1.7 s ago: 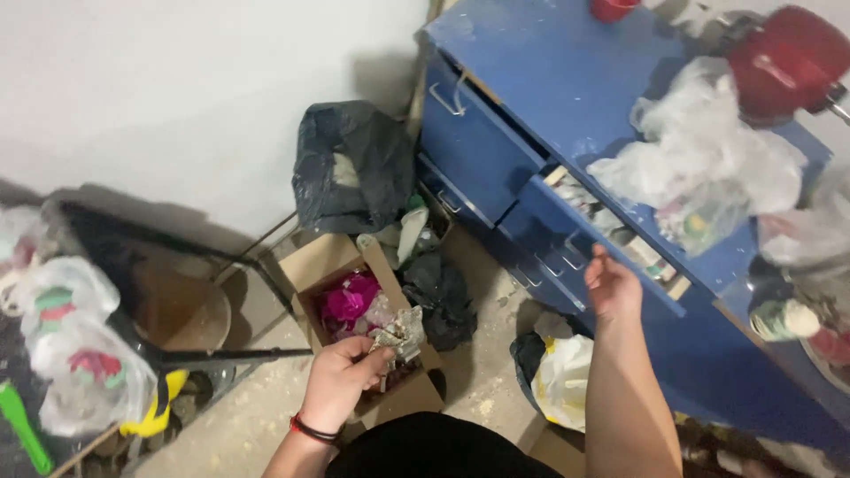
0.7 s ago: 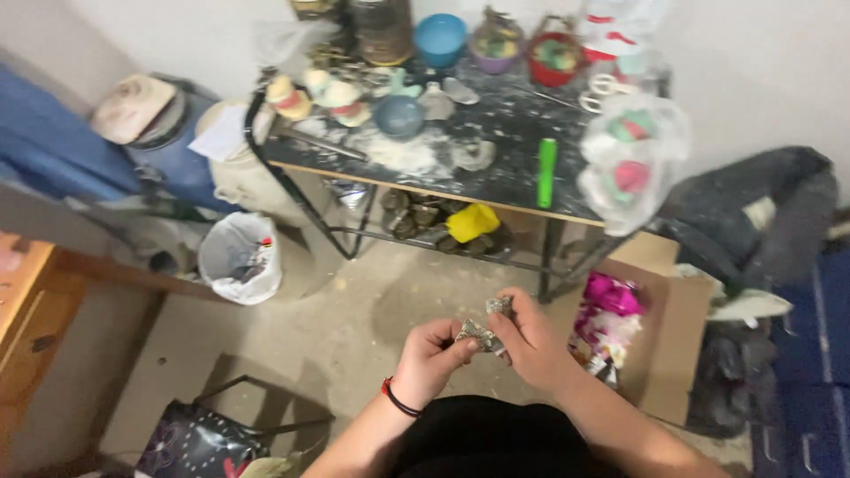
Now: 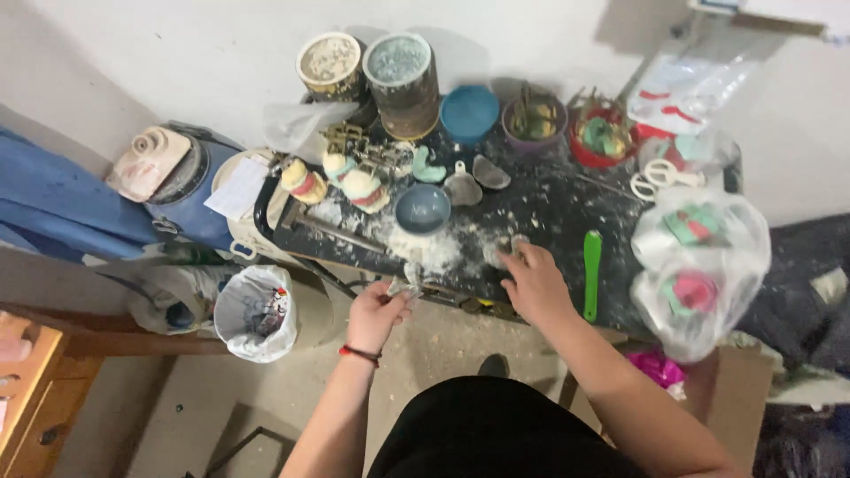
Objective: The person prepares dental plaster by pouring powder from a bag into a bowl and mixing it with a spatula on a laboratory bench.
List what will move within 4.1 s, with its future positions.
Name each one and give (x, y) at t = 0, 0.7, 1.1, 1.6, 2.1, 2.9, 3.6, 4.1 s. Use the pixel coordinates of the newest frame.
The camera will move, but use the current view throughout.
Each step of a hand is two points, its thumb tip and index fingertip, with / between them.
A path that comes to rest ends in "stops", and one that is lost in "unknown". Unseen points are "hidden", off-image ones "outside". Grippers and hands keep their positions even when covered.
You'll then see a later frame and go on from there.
crumpled grey scrap: (405, 283) (383, 230) (355, 218) (319, 201) hidden hidden hidden hidden
horseshoe-shaped metal impression tray: (506, 250) (573, 223) stops
dark grey-blue bowl: (422, 208) (422, 208) (432, 210) (358, 223) (324, 207) stops
green spatula: (591, 274) (591, 274) (591, 274) (591, 274) (591, 274) (596, 265) (629, 272) (629, 272)
left hand: (409, 296)/(403, 297) (375, 231)/(375, 237) (383, 222)/(384, 227) (336, 238)/(346, 222) (314, 247)/(316, 236) (324, 260)/(333, 262) (541, 316)/(528, 247) (589, 398)/(618, 339)
right hand: (504, 278)/(502, 257) (528, 245)/(519, 228) (436, 248)/(443, 234) (371, 260)/(379, 245) (331, 231)/(338, 229) (591, 302)/(607, 288) (597, 359)/(595, 351) (645, 444)/(639, 451)

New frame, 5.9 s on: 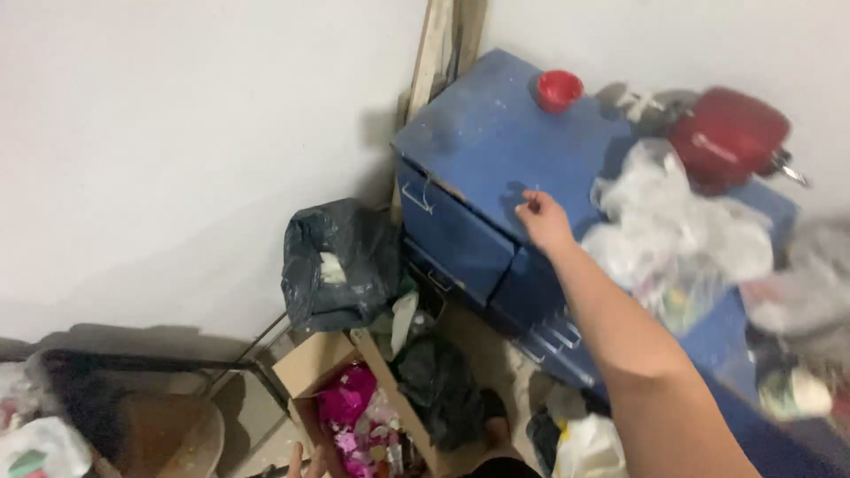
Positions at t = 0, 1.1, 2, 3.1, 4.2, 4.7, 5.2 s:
red mixing bowl: (558, 90) (356, 407) outside outside stops
left hand: (337, 457)/(329, 441) outside outside outside outside outside outside
right hand: (519, 208)/(522, 198) (410, 388)/(409, 384) outside outside outside outside outside

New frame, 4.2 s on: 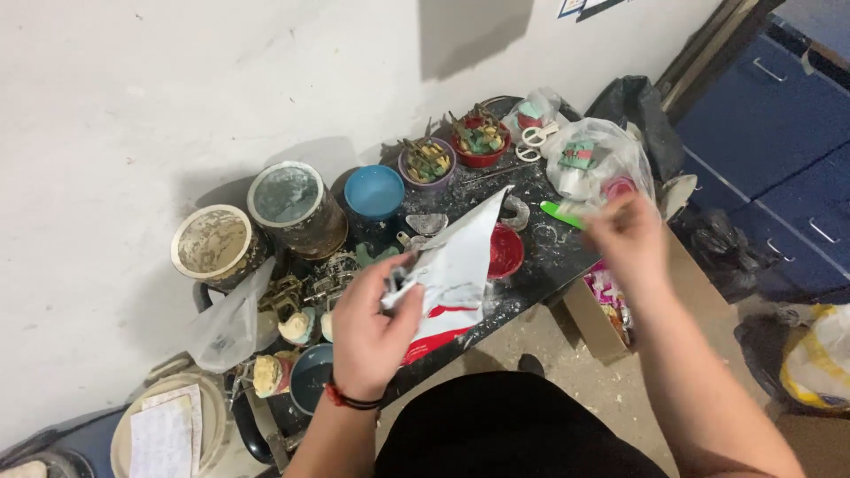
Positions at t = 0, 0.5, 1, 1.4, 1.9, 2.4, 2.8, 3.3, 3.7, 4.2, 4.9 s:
white and red powder bag: (449, 279) (463, 303) (582, 280) (641, 270) (653, 272) (648, 273) (625, 229) (533, 229) (514, 215) (500, 211) (499, 210)
left hand: (417, 287)/(412, 256) (438, 304)/(428, 266) (578, 282)/(554, 274) (617, 280)/(591, 271) (611, 293)/(594, 276) (646, 236)/(636, 239) (562, 204)/(554, 207) (474, 236)/(457, 228) (474, 240)/(447, 230) stops
right hand: (584, 220)/(602, 212) (556, 251)/(569, 241) (636, 245)/(627, 258) (727, 221)/(701, 227) (735, 227)/(725, 245) (738, 262)/(724, 229) (631, 287)/(630, 254) (609, 249)/(615, 222) (602, 215)/(602, 187) (584, 198)/(578, 171) (583, 190)/(575, 165)

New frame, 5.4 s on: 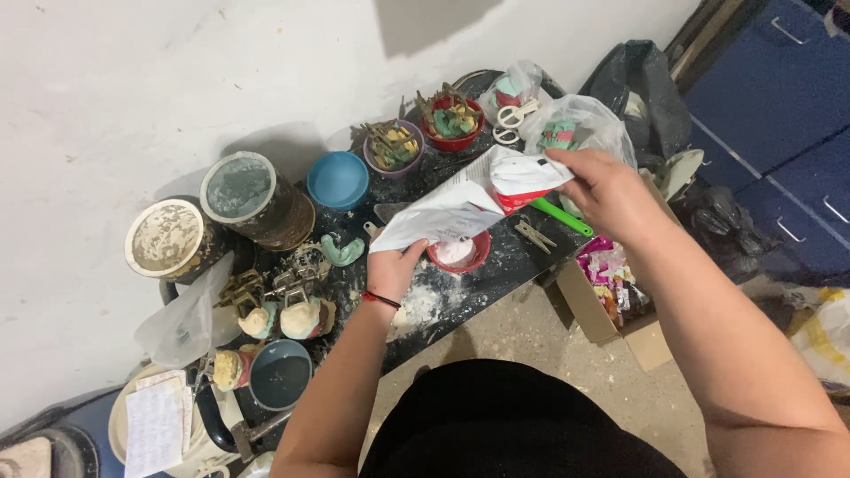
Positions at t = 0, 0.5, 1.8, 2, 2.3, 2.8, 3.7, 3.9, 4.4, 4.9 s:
red mixing bowl: (458, 251) (458, 251) (458, 251) (458, 251) (458, 251) (458, 251) (458, 251) (458, 243) (387, 281) (329, 302)
white and red powder bag: (471, 199) (476, 196) (499, 191) (534, 204) (549, 244) (584, 54) (477, 41) stops
left hand: (428, 236)/(410, 223) (437, 236)/(411, 226) (437, 221)/(423, 223) (451, 208)/(441, 208) (518, 192)/(519, 181) (541, 18)/outside (472, 86)/(463, 60) (431, 206)/(421, 183) (371, 295)/(374, 284) (307, 318)/(319, 297)
right hand: (555, 182)/(543, 153) (564, 179)/(556, 149) (576, 206)/(579, 178) (573, 251)/(584, 237) (535, 306)/(543, 298) (650, 289)/(649, 284) (535, 241)/(526, 234) (483, 240)/(479, 233) (408, 231)/(413, 245) (353, 215)/(362, 202)

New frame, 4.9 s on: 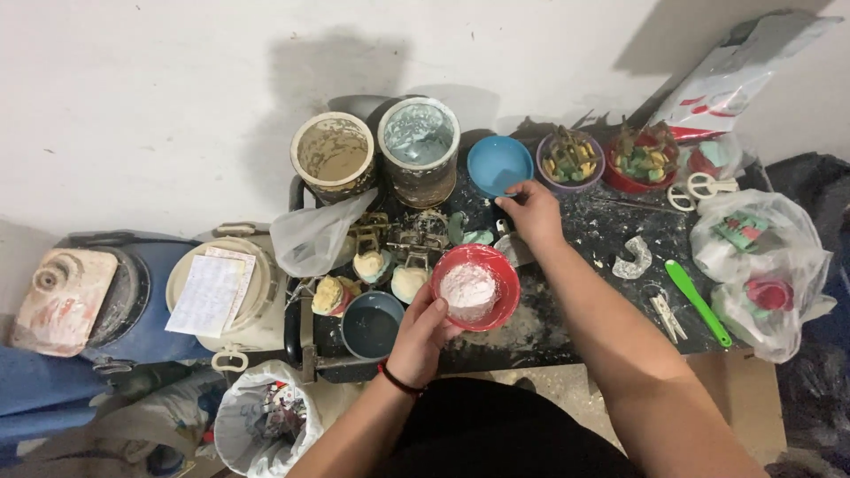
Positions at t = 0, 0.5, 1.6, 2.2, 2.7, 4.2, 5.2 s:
green spatula: (697, 303) (697, 303) (697, 303) (697, 303) hidden (676, 280) (593, 265)
red mixing bowl: (475, 287) (496, 271) (555, 291) (549, 291) (539, 294) (539, 288) (571, 276)
light blue water bowl: (499, 166) (573, 209) (655, 297) (655, 296) (634, 271) (501, 160) (501, 160)
left hand: (445, 290)/(445, 268) (469, 281)/(466, 256) (534, 292)/(529, 270) (524, 295)/(532, 274) (507, 297)/(518, 282) (520, 292)/(517, 257) (541, 242)/(572, 242)
right hand: (496, 201)/(508, 193) (583, 261)/(603, 241) (666, 353)/(695, 345) (665, 355)/(698, 352) (652, 323)/(673, 317) (693, 311)/(696, 313) (619, 265)/(621, 277)

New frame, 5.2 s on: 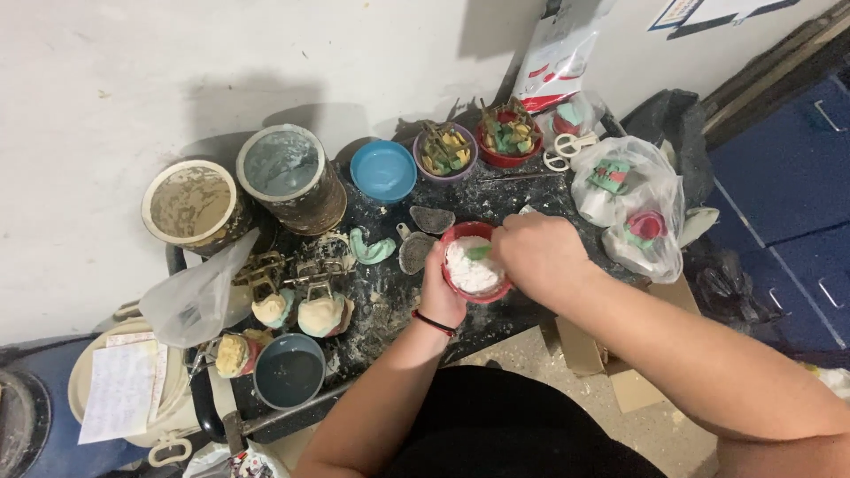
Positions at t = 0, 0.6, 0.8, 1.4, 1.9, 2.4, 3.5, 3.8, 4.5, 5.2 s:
green spatula: (481, 251) (468, 267) (473, 274) (473, 264) (460, 283) (455, 266) (462, 285) (446, 285) (463, 277) (486, 286)
red mixing bowl: (475, 263) (467, 269) (460, 268) (461, 275) (454, 274) (457, 281) (413, 280) (396, 287) (412, 271) (431, 274)
light blue water bowl: (384, 170) (384, 170) (384, 170) (384, 170) (384, 170) (384, 170) (384, 170) (385, 169) (459, 222) (483, 245)
left hand: (439, 239)/(470, 230) (428, 244)/(461, 237) (422, 243)/(455, 235) (423, 250)/(459, 246) (419, 248)/(451, 244) (422, 250)/(453, 247) (365, 272)/(399, 254) (344, 279)/(375, 259) (370, 255)/(401, 239) (392, 254)/(424, 240)
right hand: (510, 241)/(514, 253) (491, 257)/(496, 265) (502, 263)/(507, 272) (494, 256)/(502, 268) (486, 270)/(491, 281) (480, 257)/(486, 268) (425, 212)/(425, 198) (390, 205)/(399, 196) (487, 264)/(499, 238) (515, 283)/(528, 262)

